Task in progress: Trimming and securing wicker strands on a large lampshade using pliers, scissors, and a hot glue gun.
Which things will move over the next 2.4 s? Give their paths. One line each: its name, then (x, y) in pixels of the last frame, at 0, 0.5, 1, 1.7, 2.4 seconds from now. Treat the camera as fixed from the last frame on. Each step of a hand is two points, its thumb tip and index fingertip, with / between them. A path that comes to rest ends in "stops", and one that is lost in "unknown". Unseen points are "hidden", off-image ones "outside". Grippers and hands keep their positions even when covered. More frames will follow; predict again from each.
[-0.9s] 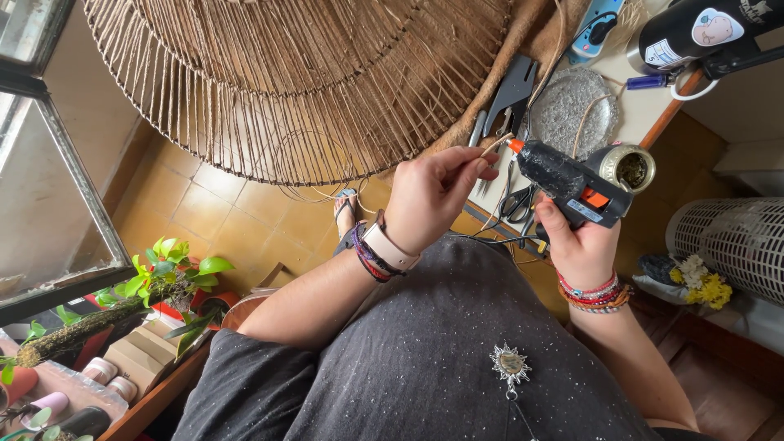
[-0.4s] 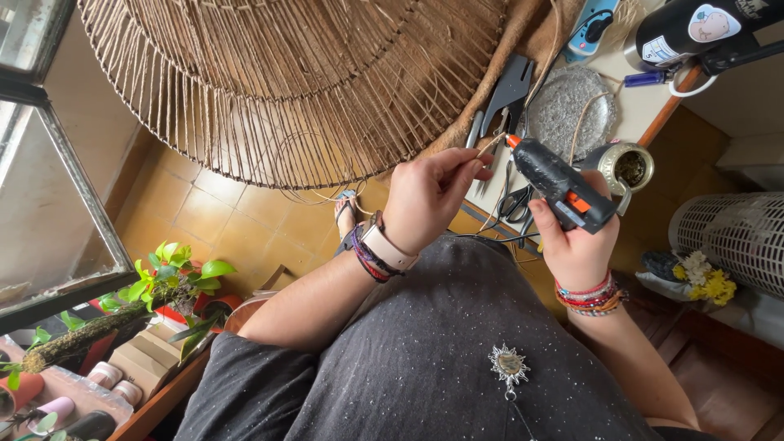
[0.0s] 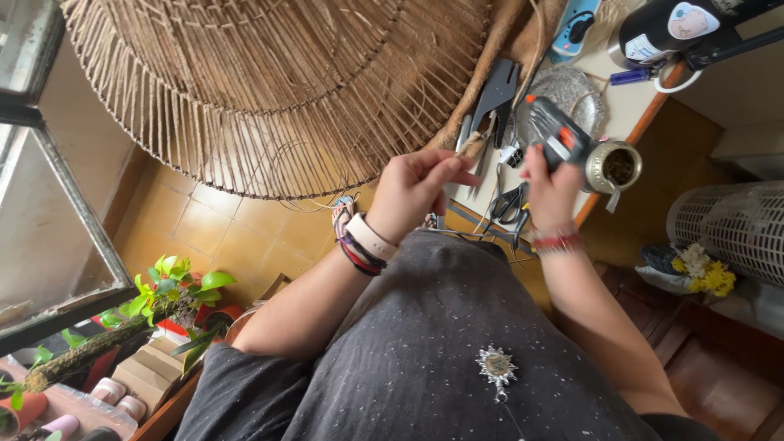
black hot glue gun with orange trigger: (557, 131) (537, 119) (515, 125) stops
thin tan wicker strand: (467, 148) (353, 132) (205, 102) (176, 89) (171, 70)
left hand: (454, 164)/(470, 165) (352, 144)/(363, 135) (207, 108)/(215, 102) (182, 85)/(186, 68) (151, 80)/(158, 63)
right hand: (534, 151)/(538, 153) (524, 149)/(557, 125) (301, 115)/(294, 107) (200, 61)/(186, 44) (220, 51)/(207, 56)

